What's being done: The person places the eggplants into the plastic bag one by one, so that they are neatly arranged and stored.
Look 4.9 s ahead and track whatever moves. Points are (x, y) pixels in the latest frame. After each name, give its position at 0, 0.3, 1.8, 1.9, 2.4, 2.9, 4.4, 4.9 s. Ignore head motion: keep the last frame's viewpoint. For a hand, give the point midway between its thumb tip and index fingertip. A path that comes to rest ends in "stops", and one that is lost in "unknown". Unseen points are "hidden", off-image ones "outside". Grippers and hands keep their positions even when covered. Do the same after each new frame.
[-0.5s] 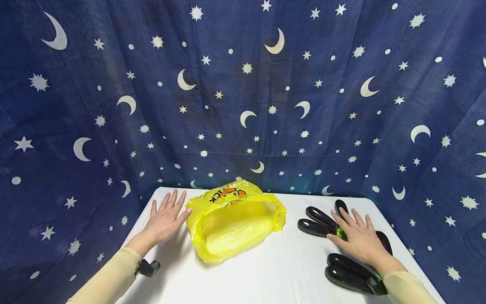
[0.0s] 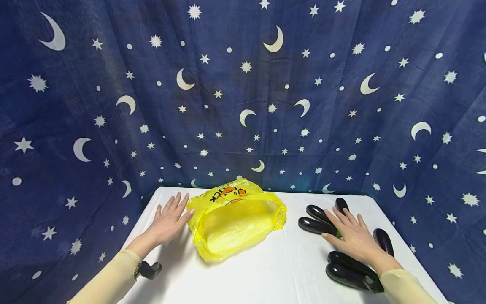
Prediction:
left hand: (191, 204) (192, 203) (205, 208) (205, 208) (206, 213) (207, 216) (211, 216) (212, 216)
right hand: (327, 223) (324, 222) (324, 223) (324, 223) (324, 222) (326, 225) (314, 227) (317, 230)

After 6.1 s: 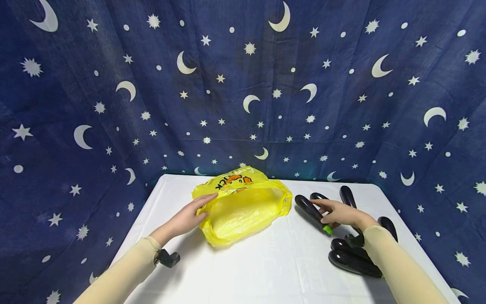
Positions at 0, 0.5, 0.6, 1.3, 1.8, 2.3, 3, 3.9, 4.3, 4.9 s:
dark purple eggplant with green stem: (311, 212) (301, 210) (299, 210) (287, 212) (275, 212) (259, 212) (234, 209) (214, 212) stops
right hand: (317, 213) (309, 210) (306, 211) (295, 214) (283, 214) (266, 214) (239, 208) (216, 208) (214, 209) (212, 213)

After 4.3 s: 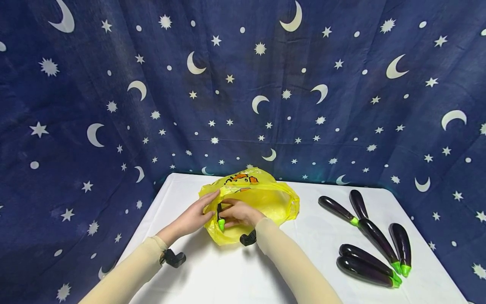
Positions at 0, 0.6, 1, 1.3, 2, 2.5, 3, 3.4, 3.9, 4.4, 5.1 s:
right hand: (221, 209) (219, 213) (224, 211) (228, 210) (247, 211) (261, 214) (286, 214) (303, 211) (317, 215) (356, 211) (405, 225)

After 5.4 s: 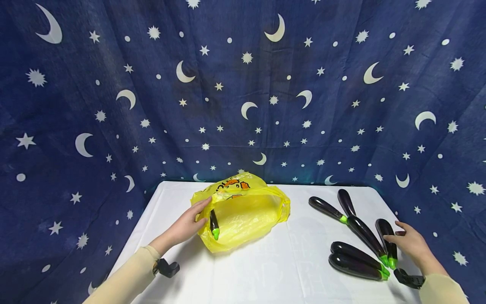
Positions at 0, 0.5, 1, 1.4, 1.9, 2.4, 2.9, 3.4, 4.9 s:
dark purple eggplant with green stem: (387, 240) (387, 240) (387, 240) (387, 240) (387, 239) (390, 227) (385, 212) (370, 205) (311, 213)
right hand: (396, 231) (396, 242) (397, 244) (397, 244) (397, 243) (401, 229) (395, 215) (378, 208) (320, 215)

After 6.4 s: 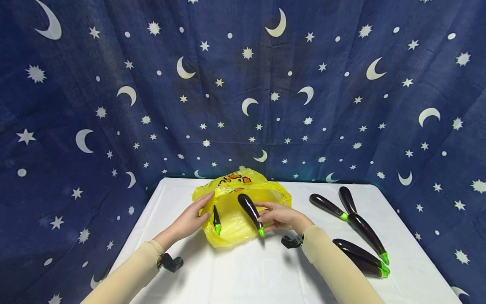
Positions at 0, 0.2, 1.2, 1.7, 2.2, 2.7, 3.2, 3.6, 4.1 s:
dark purple eggplant with green stem: (251, 213) (245, 211) (226, 212) (223, 211) (221, 213) stops
right hand: (258, 213) (252, 212) (227, 209) (224, 209) (222, 211) (222, 214) (222, 214) (228, 212) (231, 210)

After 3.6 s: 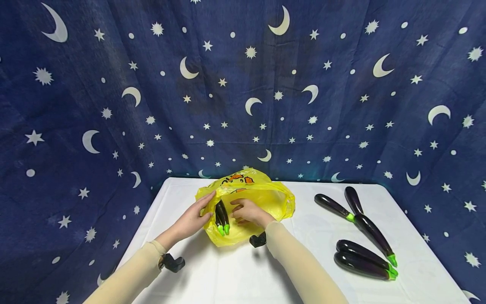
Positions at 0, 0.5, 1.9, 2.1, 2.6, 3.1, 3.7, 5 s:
right hand: (232, 212) (235, 210) (242, 214) (248, 214) (264, 214) (280, 209) (302, 205) (354, 203)

